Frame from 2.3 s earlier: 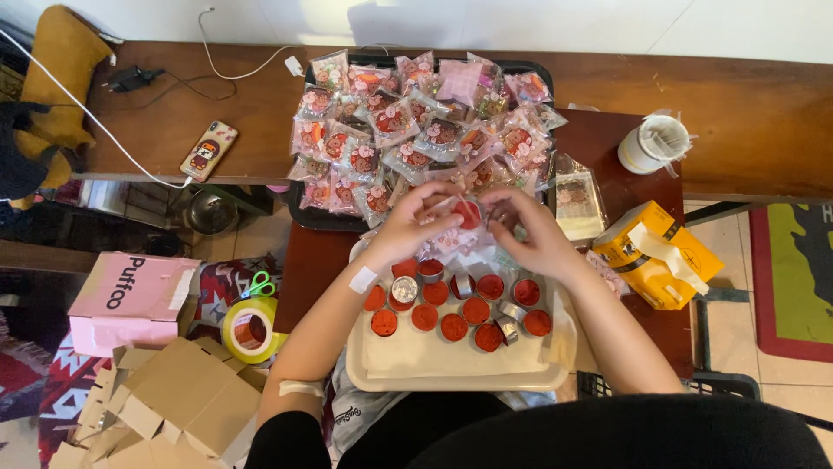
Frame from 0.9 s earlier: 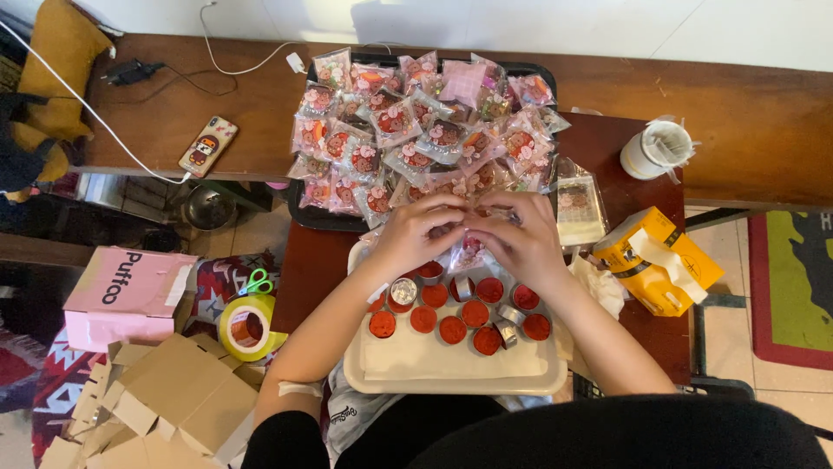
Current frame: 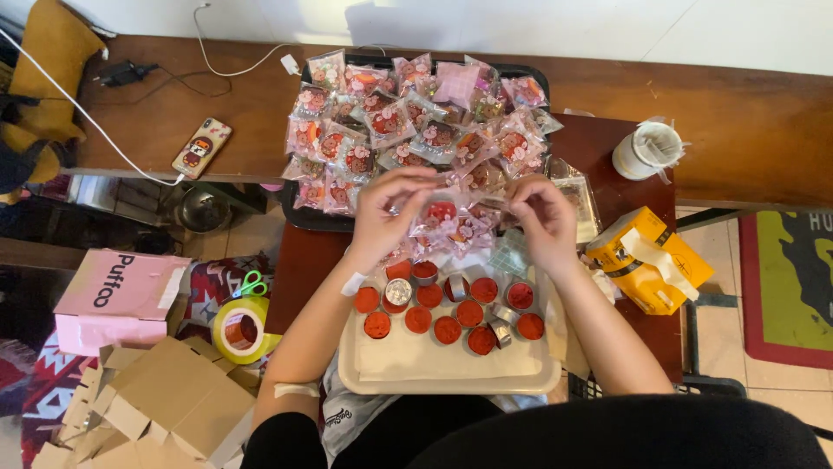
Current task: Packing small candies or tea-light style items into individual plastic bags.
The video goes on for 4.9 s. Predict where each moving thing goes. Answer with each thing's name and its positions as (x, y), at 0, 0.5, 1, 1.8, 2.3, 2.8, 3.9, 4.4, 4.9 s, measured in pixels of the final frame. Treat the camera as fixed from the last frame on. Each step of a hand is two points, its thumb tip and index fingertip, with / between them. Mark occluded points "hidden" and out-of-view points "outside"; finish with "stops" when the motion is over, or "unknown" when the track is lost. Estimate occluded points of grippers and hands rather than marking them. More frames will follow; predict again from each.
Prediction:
small printed plastic bag with a red tea light: (441, 211) (435, 212) (443, 217) (437, 210) (465, 209) (462, 198) (463, 199) (458, 196) (458, 192)
thin clear adhesive backing strip: (489, 199) (514, 182) (664, 141) hidden hidden hidden hidden hidden hidden
left hand: (429, 194)/(434, 190) (419, 186)/(419, 179) (434, 194)/(434, 186) (424, 190)/(423, 182) (447, 214)/(450, 196) (450, 217)/(450, 203) (446, 212)/(437, 200) (438, 203)/(434, 198) (438, 200)/(432, 198)
right hand: (511, 204)/(519, 202) (525, 184)/(529, 182) (662, 146)/(671, 150) (545, 183)/(542, 173) (494, 217)/(495, 208) (489, 213)/(484, 211) (487, 216)/(490, 194) (482, 217)/(485, 202) (474, 214)/(486, 190)

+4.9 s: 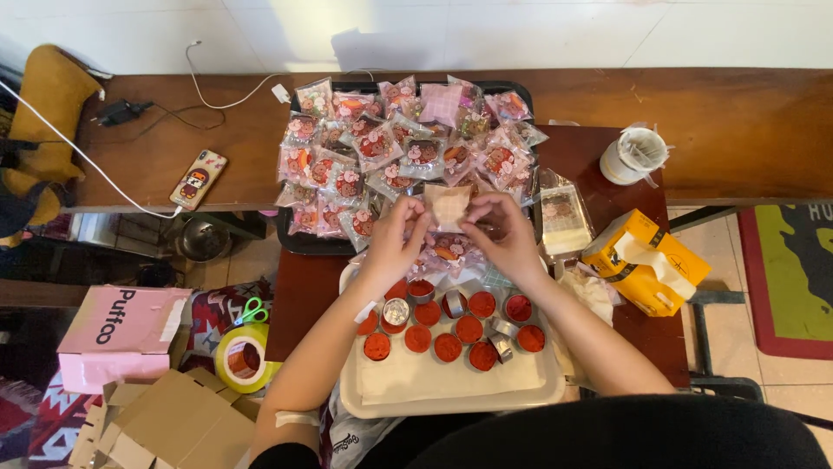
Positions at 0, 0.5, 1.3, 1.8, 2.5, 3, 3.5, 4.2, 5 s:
small printed plastic bag with a red tea light: (446, 207) (450, 212) (391, 157) (381, 175) stops
empty small printed plastic bag: hidden hidden hidden hidden hidden hidden (554, 202) (563, 185) (471, 221)
left hand: (428, 217)/(421, 215) (430, 219)/(421, 218) (381, 189)/(377, 172) (380, 196)/(379, 176) (427, 217)/(425, 208) (430, 219)/(428, 211) (431, 221)/(430, 215) (433, 223)/(432, 218) (445, 253)/(452, 219)
right hand: (463, 228)/(473, 204) (470, 230)/(481, 193) (494, 217)/(492, 207) (473, 239)/(473, 226) (556, 201)/(552, 174) (555, 191)/(560, 183) (556, 190)/(558, 188) (567, 162)/(573, 161) (477, 219)/(485, 211)

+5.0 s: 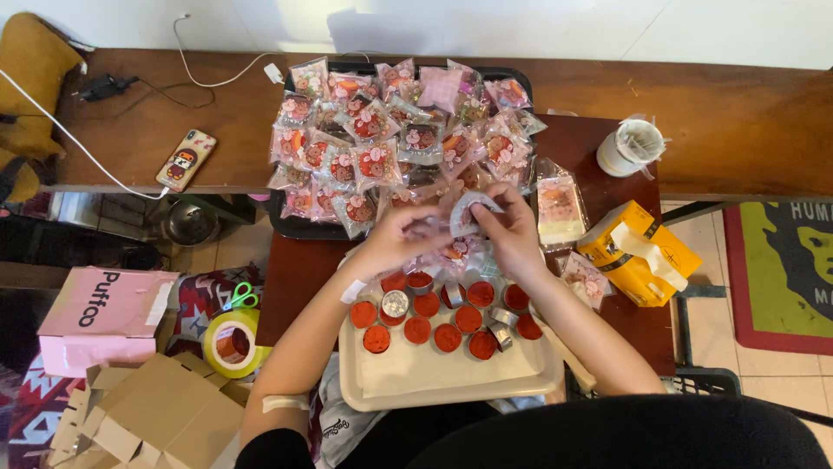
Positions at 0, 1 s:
empty small printed plastic bag: (470, 212) (430, 210)
left hand: (443, 245)/(450, 211) (416, 209)/(419, 195)
right hand: (476, 211)/(484, 202) (471, 302)/(450, 275)

